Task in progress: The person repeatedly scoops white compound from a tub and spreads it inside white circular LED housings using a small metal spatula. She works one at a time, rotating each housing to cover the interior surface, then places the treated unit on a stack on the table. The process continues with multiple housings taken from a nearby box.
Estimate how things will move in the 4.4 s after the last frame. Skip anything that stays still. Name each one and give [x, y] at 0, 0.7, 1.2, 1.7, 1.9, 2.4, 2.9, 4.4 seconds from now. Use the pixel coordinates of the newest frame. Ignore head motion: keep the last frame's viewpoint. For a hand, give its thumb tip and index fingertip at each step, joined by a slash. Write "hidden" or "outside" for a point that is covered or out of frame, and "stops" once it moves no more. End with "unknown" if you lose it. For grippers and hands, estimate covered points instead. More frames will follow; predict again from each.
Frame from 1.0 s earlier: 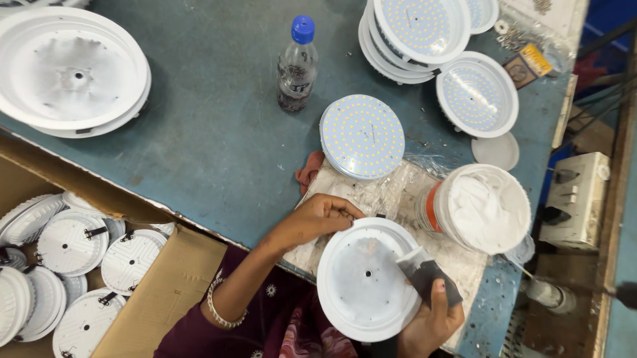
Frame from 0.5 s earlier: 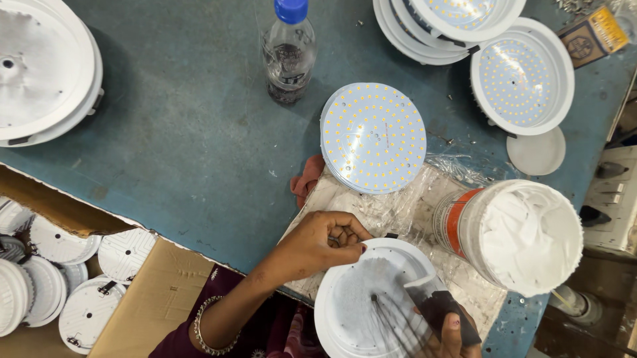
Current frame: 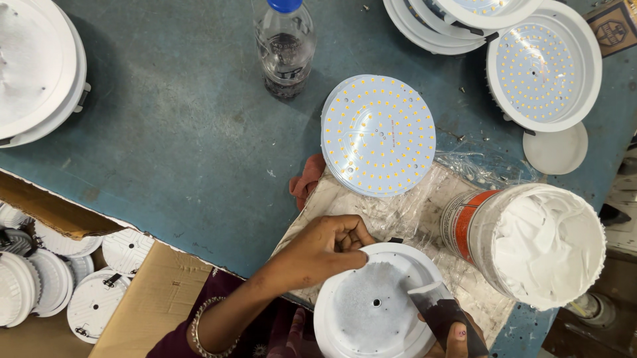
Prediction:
small metal spatula: [446, 317] [442, 318] [443, 317] [445, 314] [446, 309] [448, 300] [447, 301] [591, 352]
left hand: [367, 262]/[367, 256] [366, 262]/[364, 260] [369, 258]/[361, 258] [380, 252]/[363, 256] [382, 246]/[363, 250] [372, 238]/[370, 235] [398, 229]/[360, 234] [376, 243]/[403, 231]
right hand: [458, 322]/[438, 308] [456, 318]/[436, 305] [458, 319]/[433, 302] [460, 316]/[440, 303] [460, 314]/[450, 301] [461, 310]/[448, 293] [460, 311]/[451, 292] outside/[595, 334]

